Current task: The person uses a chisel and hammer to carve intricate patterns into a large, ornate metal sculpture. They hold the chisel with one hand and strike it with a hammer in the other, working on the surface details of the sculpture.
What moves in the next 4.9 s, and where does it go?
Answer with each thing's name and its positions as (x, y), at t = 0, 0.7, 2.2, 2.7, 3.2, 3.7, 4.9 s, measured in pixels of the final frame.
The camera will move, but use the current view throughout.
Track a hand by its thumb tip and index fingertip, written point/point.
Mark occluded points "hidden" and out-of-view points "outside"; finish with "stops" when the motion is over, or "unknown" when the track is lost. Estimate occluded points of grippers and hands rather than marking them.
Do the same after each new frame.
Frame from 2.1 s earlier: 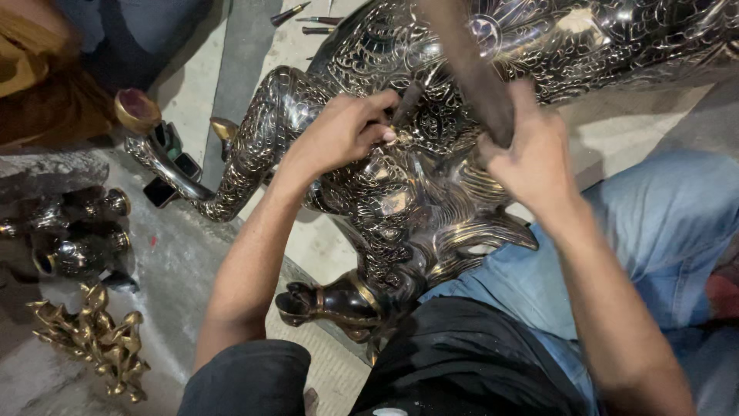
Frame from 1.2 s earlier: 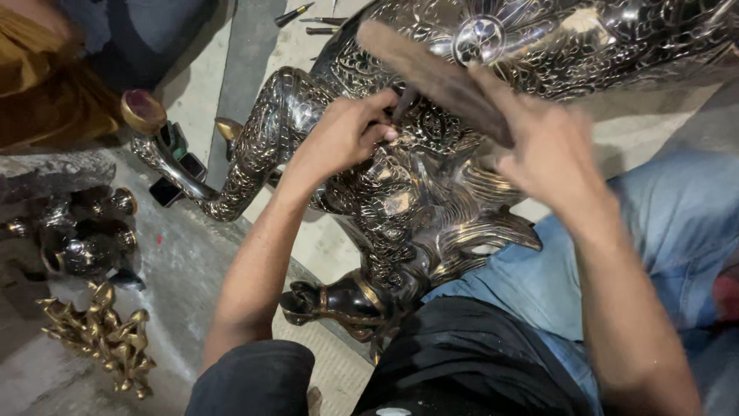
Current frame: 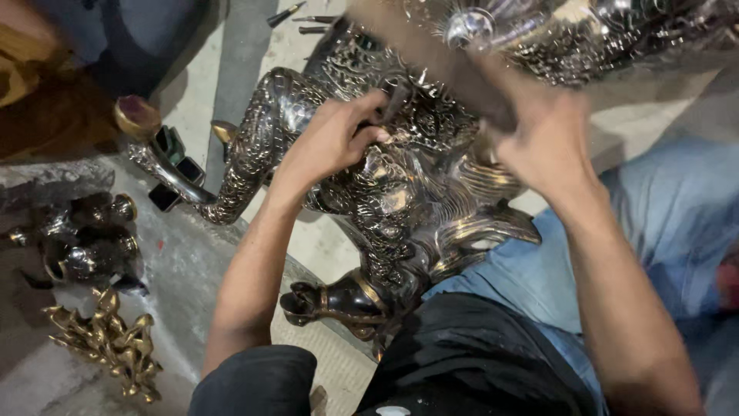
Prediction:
wooden mallet stick: (433, 55) (423, 73) (503, 62) (445, 65) (429, 91) (486, 71) (469, 77)
right hand: (482, 126)/(474, 48) (486, 142)/(472, 69) (497, 116)/(532, 36) (483, 143)/(487, 57) (494, 159)/(471, 89) (495, 126)/(532, 49) (483, 148)/(505, 72)

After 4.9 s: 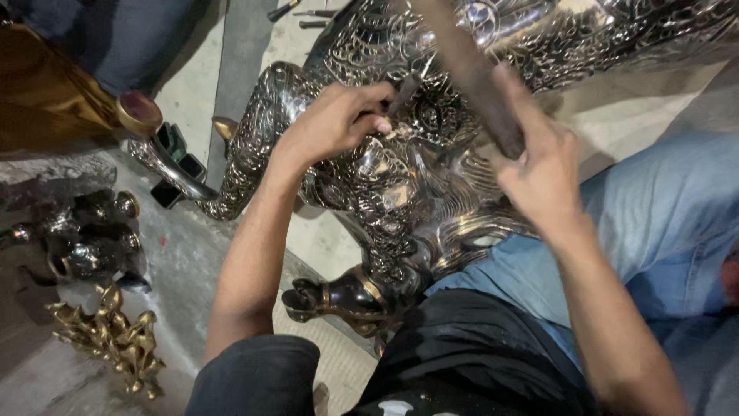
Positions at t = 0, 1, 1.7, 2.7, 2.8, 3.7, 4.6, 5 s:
wooden mallet stick: (471, 72) (456, 84) (416, 67) (452, 50) (490, 49) (434, 64) (490, 145) (471, 134)
small metal chisel: (401, 98) (383, 93) (379, 92) (385, 92) (385, 90) (387, 94) (392, 145) (403, 147)
left hand: (379, 120)/(382, 114) (380, 123)/(376, 92) (381, 117)/(370, 102) (376, 117)/(377, 91) (377, 118)/(376, 90) (379, 118)/(378, 93) (398, 165)/(392, 143) (400, 163)/(402, 142)
right hand: (485, 143)/(508, 66) (503, 159)/(502, 86) (495, 129)/(457, 59) (477, 106)/(484, 32) (483, 98)/(528, 16) (483, 127)/(480, 53) (472, 199)/(510, 171) (472, 193)/(503, 158)

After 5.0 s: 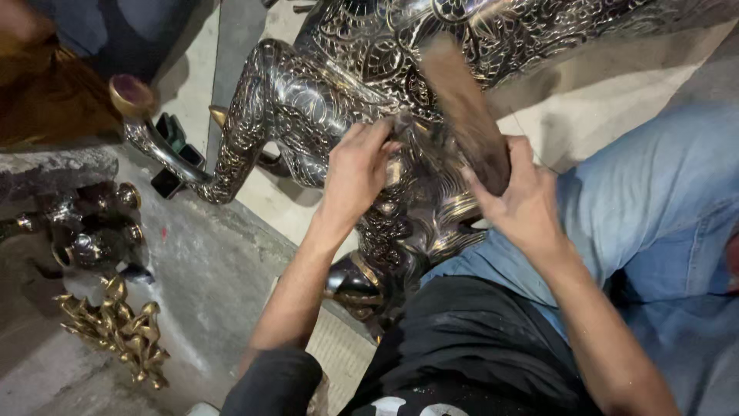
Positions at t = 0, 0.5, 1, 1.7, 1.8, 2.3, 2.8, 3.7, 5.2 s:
wooden mallet stick: (466, 113) (426, 117) (418, 91) (409, 119) (407, 124) (441, 107) (398, 104) (408, 69) (410, 110)
small metal chisel: (397, 127) (395, 133) (392, 127) (390, 136) (392, 139) (379, 122) (381, 134) (384, 123) (386, 130)
left hand: (395, 145)/(396, 122) (385, 145)/(391, 125) (380, 145)/(387, 120) (381, 147)/(389, 127) (381, 152)/(392, 135) (383, 140)/(378, 122) (377, 141)/(378, 127) (382, 136)/(381, 118) (376, 143)/(384, 117)
right hand: (468, 173)/(499, 136) (494, 180)/(491, 125) (478, 163)/(490, 103) (486, 179)/(479, 124) (483, 187)/(475, 134) (484, 175)/(499, 128) (476, 156)/(475, 107) (467, 150)/(480, 75) (491, 175)/(483, 116)

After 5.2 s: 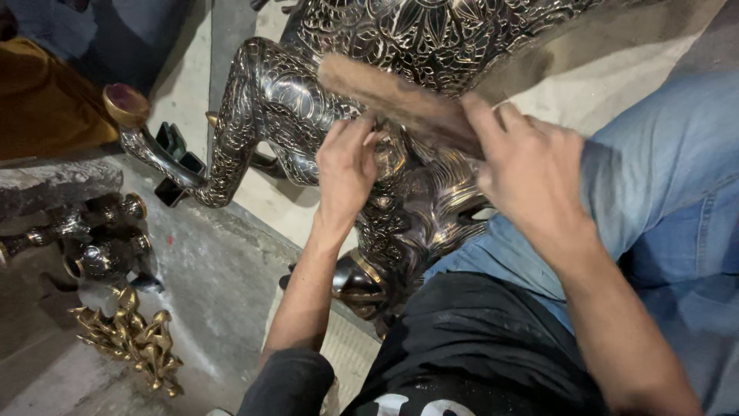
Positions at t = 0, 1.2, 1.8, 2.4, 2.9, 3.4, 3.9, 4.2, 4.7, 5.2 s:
wooden mallet stick: (401, 102) (414, 94) (456, 75) (427, 82) (457, 77) (428, 97) (452, 107) (480, 109) (447, 115) (470, 93)
small metal chisel: (379, 124) (386, 120) (387, 120) (387, 120) (388, 117) (382, 122) (326, 100) (392, 108) (403, 116) (404, 117)
left hand: (369, 138)/(375, 111) (361, 149)/(377, 113) (369, 140)/(381, 114) (361, 145)/(378, 111) (366, 140)/(381, 115) (377, 138)/(376, 116) (357, 117)/(343, 107) (388, 131)/(383, 114) (379, 131)/(396, 116) (385, 136)/(394, 112)
right hand: (487, 163)/(474, 102) (487, 153)/(493, 117) (483, 132)/(503, 109) (479, 145)/(494, 111) (475, 142)/(502, 109) (496, 152)/(502, 124) (501, 156)/(509, 134) (472, 180)/(498, 153) (467, 172)/(492, 136) (478, 150)/(506, 117)

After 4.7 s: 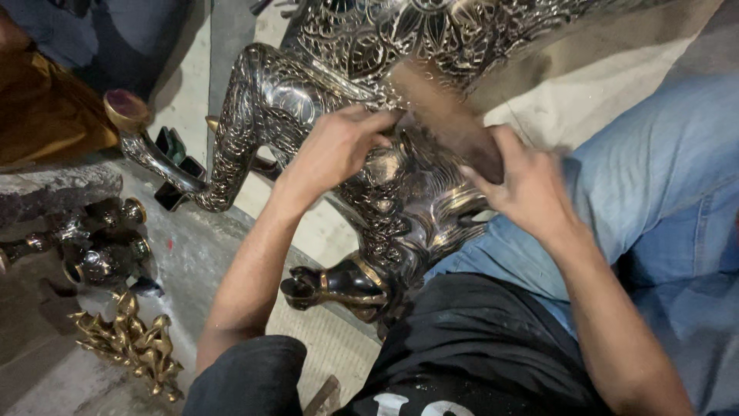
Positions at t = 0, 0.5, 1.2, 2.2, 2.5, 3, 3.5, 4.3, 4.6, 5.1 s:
wooden mallet stick: (446, 118) (468, 96) (447, 112) (457, 108) (468, 105) (448, 122) (476, 106) (478, 81) (452, 112) (456, 107)
small metal chisel: (402, 120) (403, 121) (402, 121) (405, 113) (405, 119) (400, 122) (387, 103) (394, 117) (395, 126) (399, 126)
left hand: (379, 134)/(395, 120) (385, 140)/(393, 116) (384, 134)/(390, 118) (392, 129)/(396, 114) (393, 138)/(393, 120) (384, 138)/(394, 122) (382, 125)/(381, 110) (381, 139)/(382, 124) (378, 144)/(384, 125) (381, 149)/(386, 126)
right hand: (466, 175)/(490, 139) (477, 153)/(505, 120) (479, 174)/(494, 121) (493, 171)/(507, 142) (491, 166)/(509, 135) (490, 171)/(499, 141) (480, 168)/(509, 148) (475, 136)/(504, 100) (492, 154)/(505, 113) (487, 152)/(504, 128)

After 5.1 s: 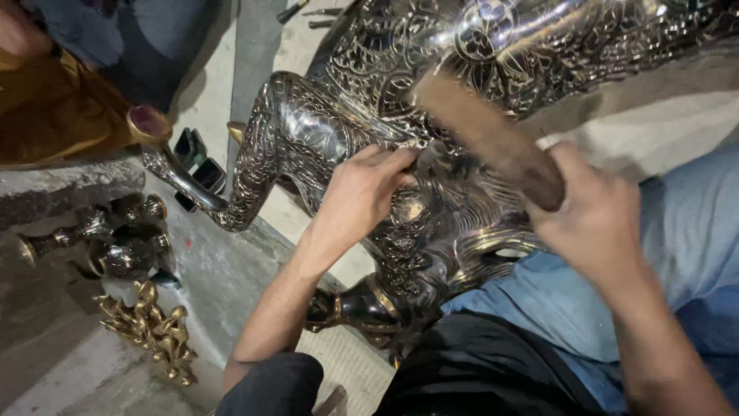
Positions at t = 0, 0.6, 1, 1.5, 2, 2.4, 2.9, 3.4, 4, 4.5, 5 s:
wooden mallet stick: (491, 139) (508, 132) (551, 126) (499, 132) (482, 148) (494, 122) (413, 112) (405, 112) (403, 119) (409, 108) (426, 66)
small metal chisel: (427, 156) (431, 157) (432, 156) (431, 155) (424, 156) (389, 140) (379, 145) (381, 145) (383, 148) (385, 147) (387, 139)
left hand: (407, 178)/(414, 156) (402, 178)/(416, 156) (409, 175)/(419, 155) (409, 177)/(418, 154) (408, 177)/(413, 154) (399, 166)/(390, 141) (391, 160)/(382, 143) (392, 161)/(382, 143) (392, 161)/(387, 150) (389, 164)/(388, 140) (389, 164)/(389, 137)
right hand: (521, 189)/(542, 167) (528, 186)/(552, 145) (523, 186)/(551, 146) (533, 174)/(552, 157) (540, 203)/(548, 170) (532, 175)/(553, 160) (521, 166)/(501, 103) (509, 152)/(496, 94) (516, 157)/(489, 93) (517, 148)/(498, 103) (505, 123)/(508, 65)

